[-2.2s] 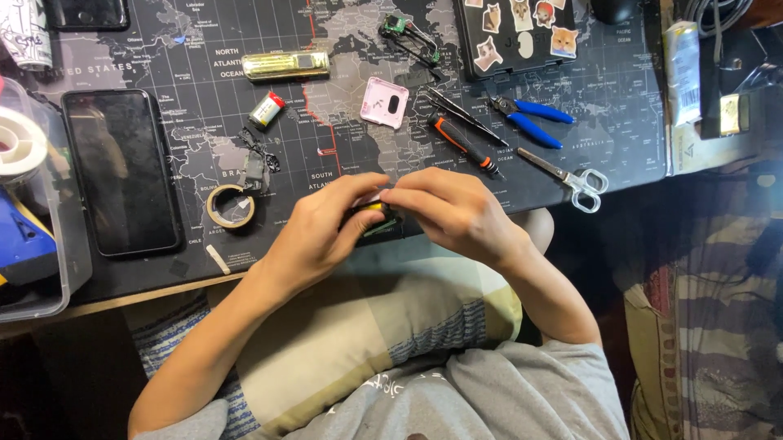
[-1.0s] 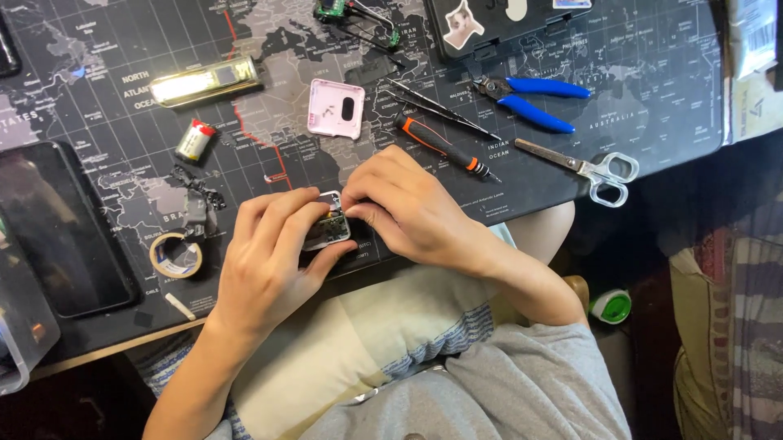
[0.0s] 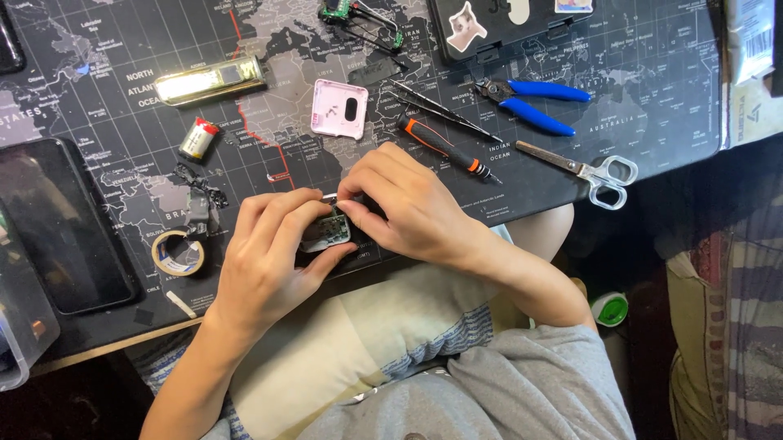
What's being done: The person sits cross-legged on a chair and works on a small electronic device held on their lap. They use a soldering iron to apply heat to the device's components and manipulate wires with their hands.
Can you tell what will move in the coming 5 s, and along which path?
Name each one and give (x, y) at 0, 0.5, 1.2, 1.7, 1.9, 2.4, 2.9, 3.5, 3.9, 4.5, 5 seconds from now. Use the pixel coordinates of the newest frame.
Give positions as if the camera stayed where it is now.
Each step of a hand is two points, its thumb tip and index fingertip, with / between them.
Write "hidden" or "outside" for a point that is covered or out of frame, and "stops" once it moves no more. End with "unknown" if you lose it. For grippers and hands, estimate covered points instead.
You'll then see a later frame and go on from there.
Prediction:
small battery with orange end: (330, 208) (327, 206) (317, 210) (288, 212) (287, 211) (287, 214) (285, 225) stops
scrap of black tape: hidden hidden (318, 207) (293, 212) (292, 212) (288, 211) (287, 224) (287, 223) (285, 228) (289, 230) (275, 234)
left hand: (345, 231)/(326, 206) (344, 234)/(321, 207) (346, 260)/(307, 219) (292, 220)/(284, 193) (291, 217)/(290, 196) (291, 219)/(283, 203) (297, 226)/(285, 218) (289, 228)/(279, 222) (290, 235)/(273, 229) (287, 235)/(281, 230) (284, 233)/(284, 230)
right hand: (339, 196)/(344, 198) (340, 195)/(344, 199) (323, 192)/(325, 195) (283, 192)/(287, 194) (277, 194)/(272, 194) (303, 218)/(297, 218) (294, 226)/(288, 226) (298, 214)/(289, 227) (293, 225)/(284, 226) (295, 220)/(298, 234) (285, 226)/(310, 229)

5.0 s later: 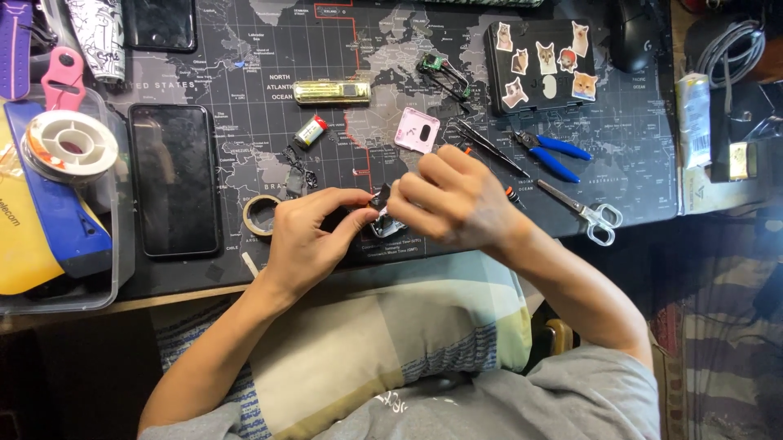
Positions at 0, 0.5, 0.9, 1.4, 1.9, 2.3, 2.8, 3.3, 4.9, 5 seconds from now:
small battery with orange end: (374, 203) (373, 203) (374, 203) (375, 204) (377, 205) (373, 202) (369, 200) (369, 204) (386, 223) (384, 220)
scrap of black tape: (382, 196) (379, 200) (390, 194) (402, 187) (413, 181) (412, 180) (410, 180) (408, 179) (417, 184) (417, 184)
left hand: (370, 206)/(372, 203) (370, 204)/(376, 199) (372, 205)/(375, 205) (374, 210)/(378, 200) (375, 208)/(384, 194) (371, 207)/(379, 189) (369, 203)/(373, 186) (364, 200)/(368, 193) (382, 221)/(380, 216) (380, 218)/(378, 213)
right hand: (397, 187)/(405, 199) (399, 189)/(400, 197) (374, 179)/(392, 197) (407, 136)/(396, 138) (428, 184)/(424, 182) (434, 188)/(422, 179) (433, 208)/(420, 184) (425, 199)/(417, 179) unknown

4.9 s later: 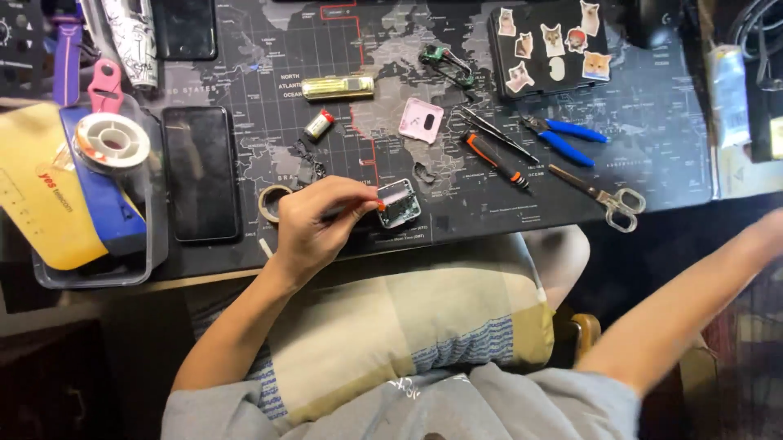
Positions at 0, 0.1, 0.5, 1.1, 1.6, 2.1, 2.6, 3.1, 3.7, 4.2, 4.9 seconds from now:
small battery with orange end: (379, 205) (377, 204) (378, 205) (381, 205) (385, 205) (384, 204) (383, 203) (384, 200) (383, 197) (382, 199) (391, 188)
black soldering iron: hidden hidden (528, 230) (492, 193) (490, 188) (489, 188) (489, 189) (492, 186) (426, 173) (428, 170) (446, 161)
left hand: (376, 204)/(373, 199) (373, 201)/(371, 196) (369, 193)/(375, 193) (369, 191)/(375, 189) (371, 187)/(377, 186) (371, 186)/(377, 185) (370, 184)/(376, 183) (369, 185)/(374, 183) (377, 194)/(379, 191) (383, 197)/(381, 192) (387, 183)/(382, 184)

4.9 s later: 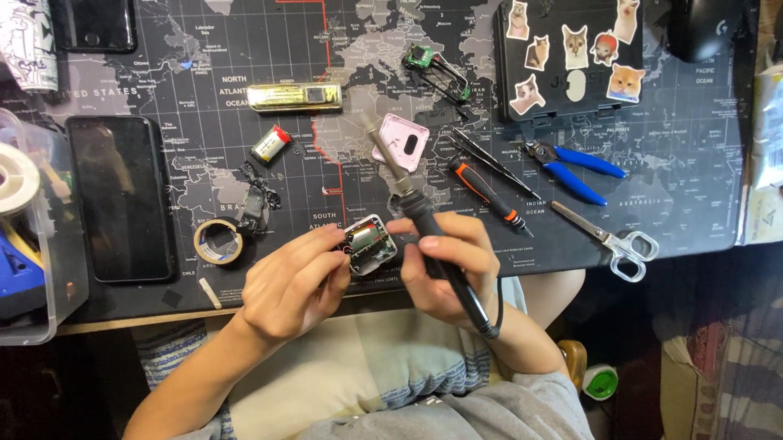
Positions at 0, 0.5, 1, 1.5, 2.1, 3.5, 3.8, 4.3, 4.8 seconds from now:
small battery with orange end: (365, 236) (366, 235) (366, 235) (366, 235) (366, 235) (370, 231) (364, 231) (357, 238) (355, 248)
black soldering iron: (428, 226) (431, 227) (424, 249) (445, 271) (432, 274) (459, 240) (457, 234) (458, 226) (443, 203)
roll of black tape: (218, 242) (218, 242) (218, 242) (218, 242) (218, 242) (218, 242) (228, 247) (227, 250) (233, 255)
left hand: (353, 252)/(348, 251) (342, 251)/(335, 252) (359, 281)/(357, 282) (351, 307)/(355, 297) (375, 309)/(371, 302) (354, 241)/(348, 217) (349, 246)/(344, 231) (339, 251)/(337, 245) (332, 263)/(329, 265)
right hand: (407, 244)/(422, 244) (406, 252)/(431, 246) (386, 280)/(437, 271) (402, 308)/(448, 301) (394, 264)/(416, 284) (413, 262)/(465, 259) (413, 258)/(464, 253) (414, 256)/(465, 244) (398, 243)/(445, 219)

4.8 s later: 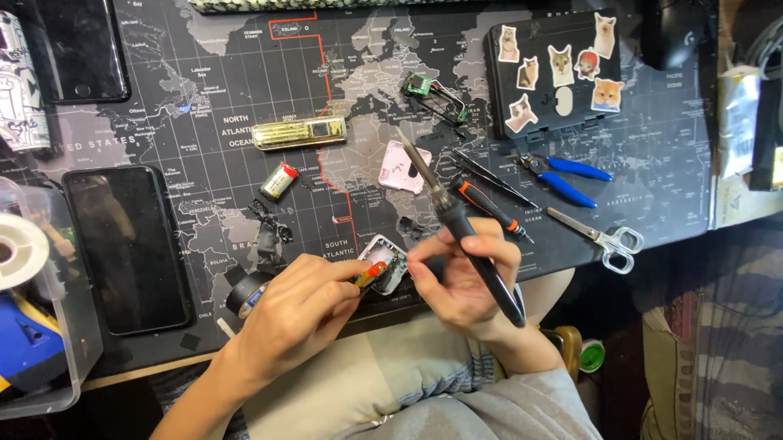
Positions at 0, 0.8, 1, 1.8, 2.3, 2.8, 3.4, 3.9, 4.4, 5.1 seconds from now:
black soldering iron: (459, 227) (417, 231) (415, 236) (401, 263) (402, 260) (397, 256) (399, 257) (404, 254) (408, 254) (396, 273)
roll of black tape: (251, 295) (247, 296) (245, 293) (221, 289) stops
left hand: (355, 294)/(352, 297) (361, 293)/(369, 272) (359, 284)/(368, 272) (357, 290)/(366, 286) (353, 290)/(364, 285) (356, 288)/(363, 287) (357, 289)/(363, 287) (362, 286)/(363, 287) (369, 285)/(369, 285) (365, 291)/(371, 291)
right hand: (416, 267)/(465, 246) (376, 261)/(416, 252) (377, 268)/(418, 262) (369, 276)/(396, 291) (369, 282)/(397, 289) (368, 281)/(394, 284) (371, 280)/(396, 284) (375, 278)/(402, 283) (376, 277)/(405, 281) (375, 288)/(393, 311)

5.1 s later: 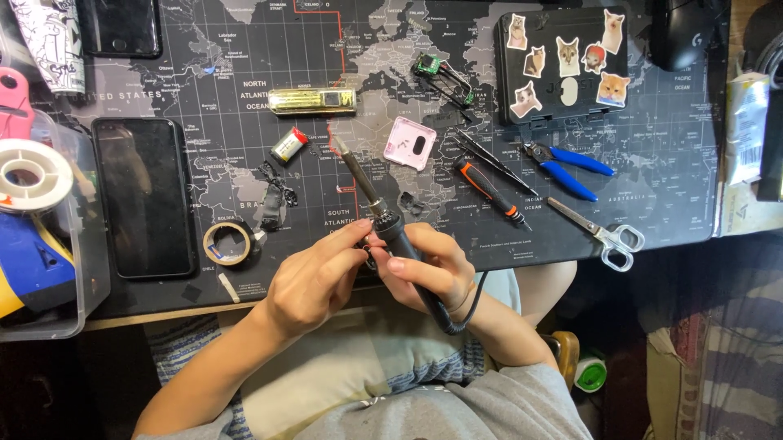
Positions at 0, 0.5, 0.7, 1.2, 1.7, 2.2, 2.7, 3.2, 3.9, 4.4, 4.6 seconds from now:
black soldering iron: (394, 236) (392, 238) (397, 235) (397, 231) (447, 215) (421, 234) (447, 228) (515, 254) (488, 244) stops
left hand: (363, 251)/(369, 251) (364, 253)/(369, 257) (365, 252)/(365, 249) (368, 248)/(370, 249) (371, 250)/(372, 248) (379, 246)/(376, 247) (383, 246)/(379, 251) (376, 251)/(373, 255) (371, 268)/(366, 263) stops
right hand: (373, 252)/(388, 269) (373, 258)/(392, 267) (371, 254)/(398, 260) (376, 248)/(399, 257) (414, 245)/(446, 238) (399, 252)/(420, 250) (438, 262)/(460, 254) (559, 252)/(539, 249) (510, 230)/(503, 234) (511, 237)/(502, 233) (513, 241)/(502, 234)

